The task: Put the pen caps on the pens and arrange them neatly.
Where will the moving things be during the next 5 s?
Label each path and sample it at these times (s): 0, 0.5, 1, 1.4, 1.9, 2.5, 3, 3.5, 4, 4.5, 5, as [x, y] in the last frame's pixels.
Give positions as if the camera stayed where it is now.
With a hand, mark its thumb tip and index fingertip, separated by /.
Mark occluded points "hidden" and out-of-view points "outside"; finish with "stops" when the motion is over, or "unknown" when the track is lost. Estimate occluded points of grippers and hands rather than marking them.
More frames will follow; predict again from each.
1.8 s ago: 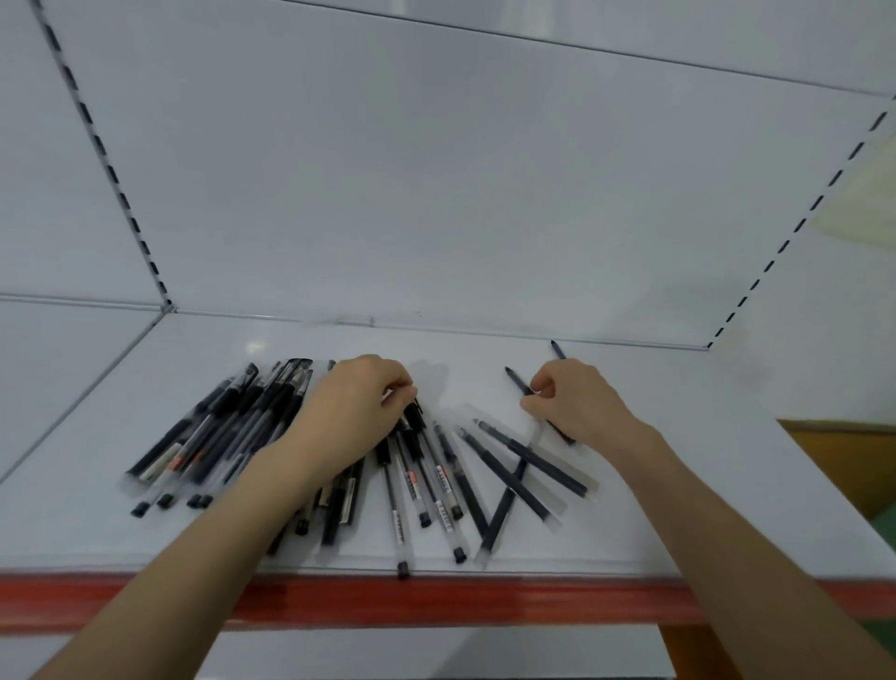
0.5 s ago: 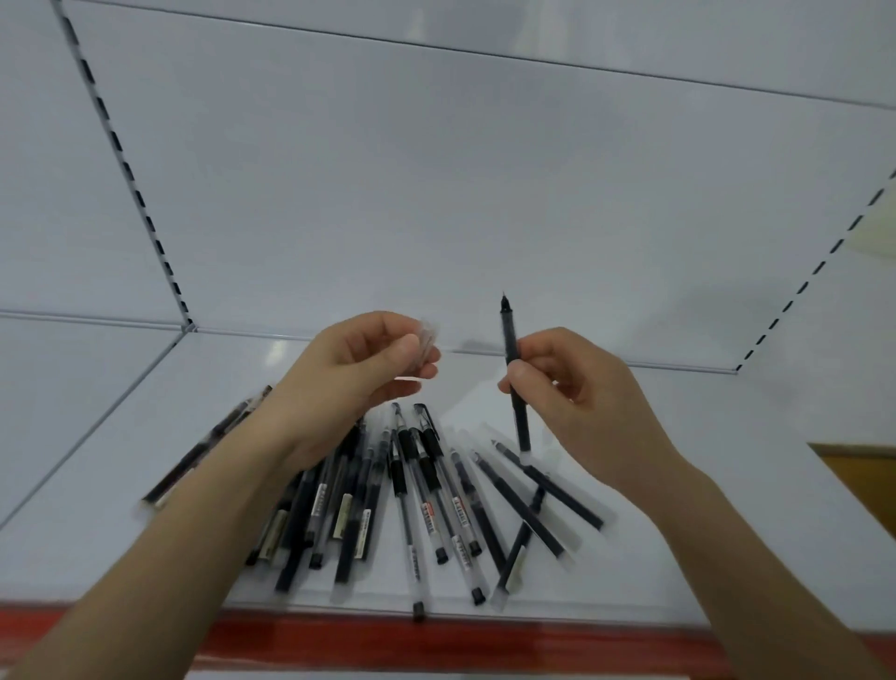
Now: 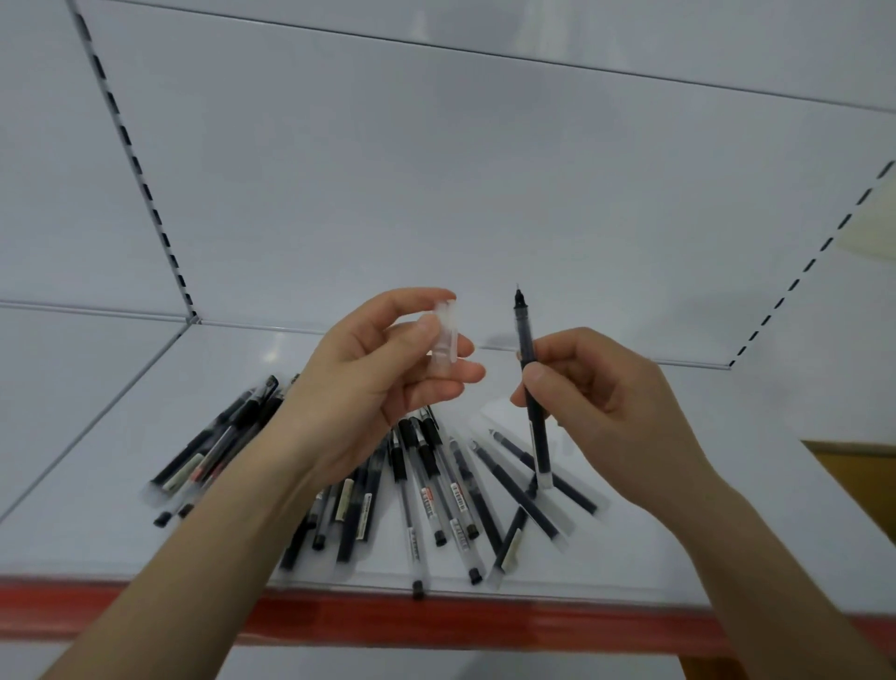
black rollerball pen: [532, 388] [542, 410] [530, 426] [536, 421] [501, 442] [526, 447] [489, 439] stops
clear pen cap: [444, 336] [441, 336] [441, 342] [434, 355] [422, 327] [480, 347] [458, 398] stops
black rollerball pen: [577, 376] [577, 376] [577, 376] [577, 376] [577, 376] [577, 376] [592, 387] [552, 390] [550, 393] [543, 398] [532, 369]
left hand: [440, 319]/[462, 296] [439, 330]/[467, 302] [440, 336]/[465, 333] [433, 331]/[454, 322] [414, 307]/[425, 308] [476, 337]/[475, 327] [447, 361]/[432, 371] [380, 332]/[376, 329] [376, 332]/[379, 327] [375, 336]/[372, 332] [416, 283]/[430, 275]
right hand: [518, 364]/[514, 367] [528, 387]/[515, 395] [510, 413]/[496, 424] [506, 389]/[497, 407] [484, 428]/[464, 440] [498, 413]/[496, 442] [581, 379]/[585, 394] [552, 384]/[542, 384] [547, 388]/[542, 388] [541, 393]/[535, 390] [527, 371]/[525, 360]

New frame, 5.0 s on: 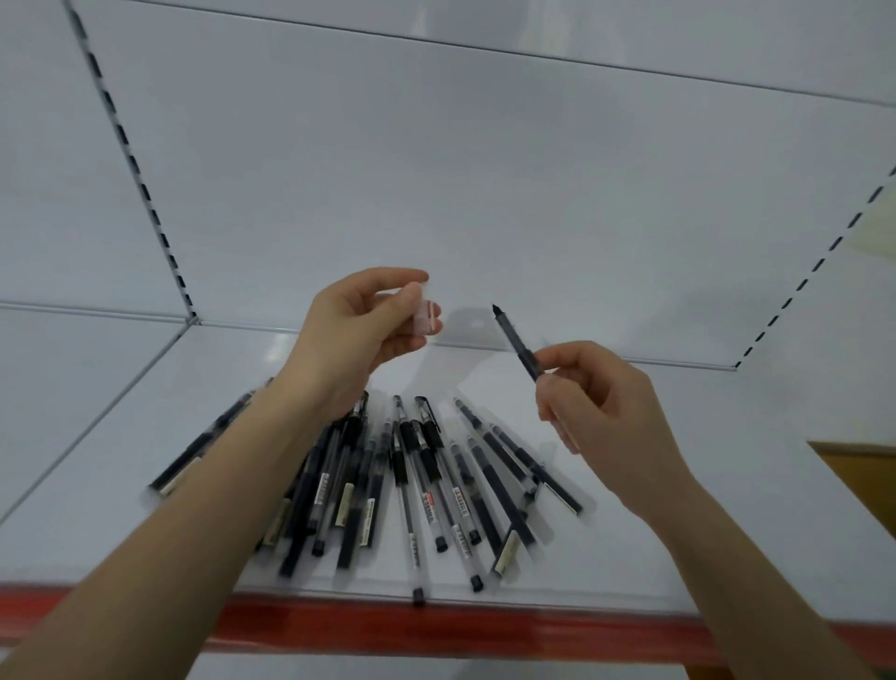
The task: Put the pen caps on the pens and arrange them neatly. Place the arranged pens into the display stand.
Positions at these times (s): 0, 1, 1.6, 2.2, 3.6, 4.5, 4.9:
black rollerball pen: [535, 373] [501, 409] [540, 442] [517, 434] hidden hidden hidden
clear pen cap: [423, 314] [454, 317] [509, 399] [491, 404] hidden hidden hidden
bunch of black pens: hidden hidden [436, 503] [454, 483] [32, 550] hidden hidden
black pen with clear cap: hidden hidden hidden hidden [193, 441] outside outside
left hand: [416, 285]/[431, 277] [443, 302]/[447, 290] [456, 420]/[418, 423] [486, 461]/[441, 435] [110, 509]/[120, 529] unknown
right hand: [530, 375]/[528, 364] [491, 394]/[477, 408] [542, 421]/[533, 433] [506, 438]/[512, 430] [189, 400]/[190, 401] outside outside

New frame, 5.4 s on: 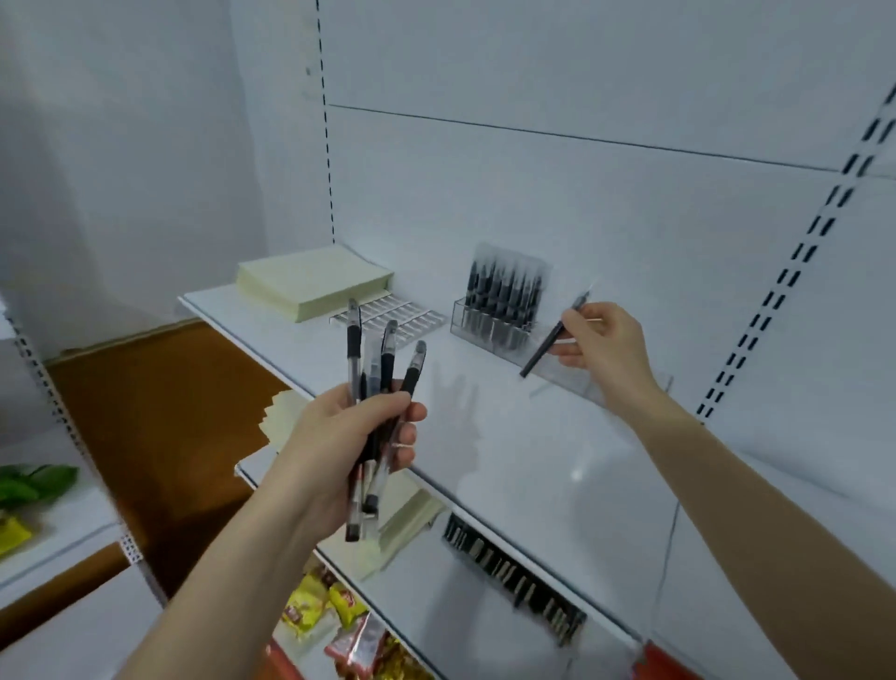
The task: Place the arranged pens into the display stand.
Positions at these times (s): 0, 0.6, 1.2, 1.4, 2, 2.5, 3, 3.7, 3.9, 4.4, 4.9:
bunch of black pens: [375, 418] [413, 335] [428, 319] [430, 313] [466, 317] [483, 328] [487, 320] [495, 333] stops
black pen with clear cap: [556, 332] [555, 281] [542, 309] [537, 300] stops
gel pen with black grip: hidden hidden hidden [418, 240] [546, 257] [596, 272] [561, 275] [533, 247] stops
gel pen with black grip: hidden hidden hidden hidden hidden hidden [442, 226] [566, 238] [558, 239] [546, 250] [546, 250]
gel pen with black grip: hidden hidden hidden hidden hidden hidden hidden hidden hidden [482, 287] [631, 289]
left hand: [410, 394]/[413, 386] [444, 321]/[446, 316] [452, 309]/[455, 308] [453, 304]/[458, 304] [492, 308]/[500, 309] [507, 328]/[515, 326] [510, 317]/[519, 317] [515, 331]/[530, 329] [514, 336]/[524, 330] [516, 325]/[526, 329] [517, 325]/[527, 334]
right hand: [566, 310]/[569, 315] [561, 273]/[566, 272] [542, 305]/[549, 305] [540, 274]/[535, 285] [619, 268]/[621, 272] [651, 278]/[661, 275] [621, 290]/[623, 296] [691, 282]/[689, 284] [670, 279]/[671, 283] [641, 306]/[651, 321] [703, 285]/[695, 293]

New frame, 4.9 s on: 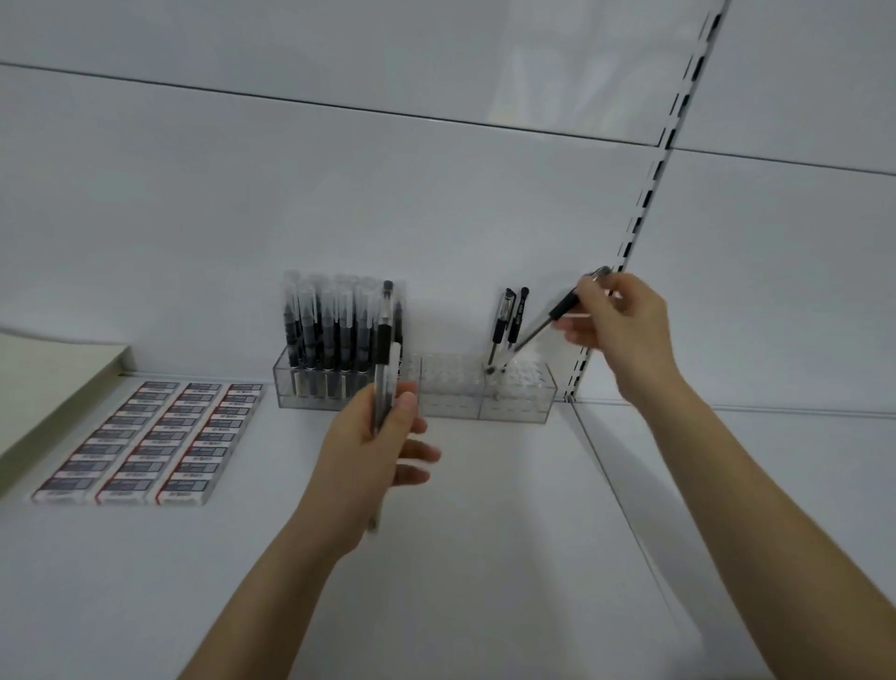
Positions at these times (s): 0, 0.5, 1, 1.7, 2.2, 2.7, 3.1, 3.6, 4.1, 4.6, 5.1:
bunch of black pens: [384, 404] [401, 410] [440, 427] hidden hidden hidden hidden hidden hidden hidden hidden
gel pen with black grip: [553, 317] [529, 338] [531, 329] [531, 329] [531, 329] [531, 329] [531, 329] [531, 329] [531, 329] [531, 329] hidden
gel pen with black grip: hidden [404, 389] [480, 383] [561, 309] [546, 332] [546, 332] [546, 332] [546, 332] [546, 332] [546, 332] hidden
black pen with clear cap: hidden hidden [440, 420] [430, 411] [426, 401] [446, 374] [432, 304] [412, 336] [417, 336] [417, 336] hidden
left hand: [412, 392]/[427, 397] [400, 386]/[435, 415] [471, 412]/[464, 435] [438, 407]/[463, 398] [433, 406]/[451, 405] [417, 435]/[426, 423] [381, 508]/[375, 451] [381, 508]/[375, 450] [392, 499]/[382, 456] outside/[631, 633] outside
right hand: [581, 279]/[576, 289] [536, 307]/[533, 317] [490, 347]/[482, 363] [573, 272]/[570, 272] [557, 313]/[561, 326] [470, 322]/[468, 334] [448, 263]/[448, 275] [405, 305]/[415, 317] [484, 391]/[492, 363] outside outside

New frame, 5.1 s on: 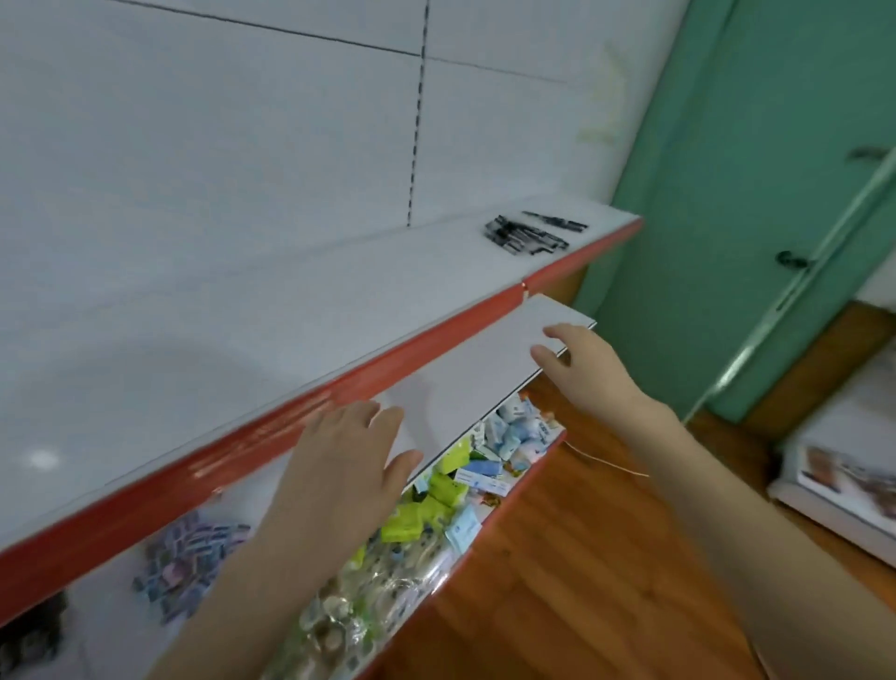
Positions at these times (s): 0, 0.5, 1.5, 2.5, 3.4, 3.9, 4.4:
bunch of black pens: hidden hidden hidden [527, 230] [569, 210] [568, 260] [566, 487]
black pen with clear cap: hidden hidden hidden [553, 227] [573, 197] [558, 231] [455, 348]
left hand: [412, 450]/[389, 438] [549, 367]/[535, 354] [568, 247]/[552, 240] [517, 229]/[529, 222] [574, 205]/[569, 206] [568, 248]/[560, 248] [546, 445]/[526, 453]
right hand: [533, 343]/[543, 324] [634, 319]/[639, 310] [597, 227]/[590, 221] [545, 220]/[553, 228] [568, 177]/[569, 180] [551, 211]/[548, 209] [448, 330]/[443, 328]

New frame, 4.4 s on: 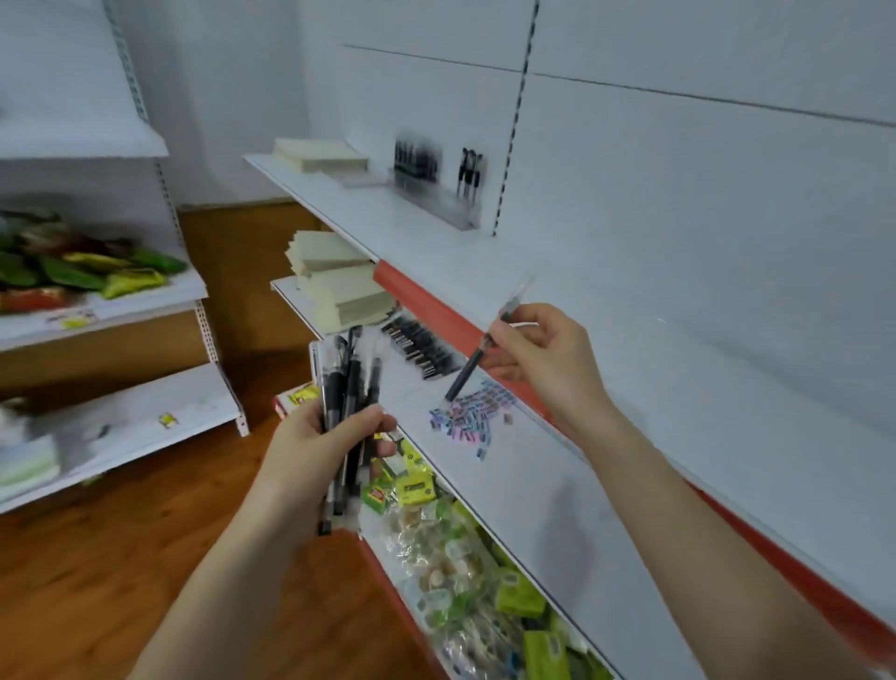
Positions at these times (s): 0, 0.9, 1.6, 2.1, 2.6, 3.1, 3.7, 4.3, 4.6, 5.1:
bunch of black pens: [349, 428] [276, 191] [321, 167] [351, 164] [375, 163] [372, 162] [371, 161] [367, 166] [365, 164] [373, 167]
black pen with clear cap: [486, 344] [433, 155] [449, 159] [448, 181] [435, 169] [421, 157] stops
black pen with clear cap: hidden hidden hidden hidden [374, 141] [430, 141] [401, 138] stops
black pen with clear cap: hidden hidden hidden hidden hidden hidden [369, 145] [439, 143] [438, 167] [395, 129]
left hand: [383, 406]/[388, 405] [292, 177]/[297, 180] [332, 160]/[335, 163] [360, 159]/[362, 160] [384, 156]/[391, 159] [381, 159]/[386, 159] [380, 155]/[386, 155] [380, 157]/[384, 160] [375, 155]/[380, 161] [384, 158]/[390, 162]
right hand: [493, 324]/[495, 322] [429, 144]/[434, 144] [442, 146]/[452, 147] [442, 170]/[446, 172] [403, 141]/[401, 148] [455, 139]/[460, 144] [422, 145]/[425, 152] [455, 134]/[455, 138] [450, 159]/[454, 170] [391, 150]/[387, 151]

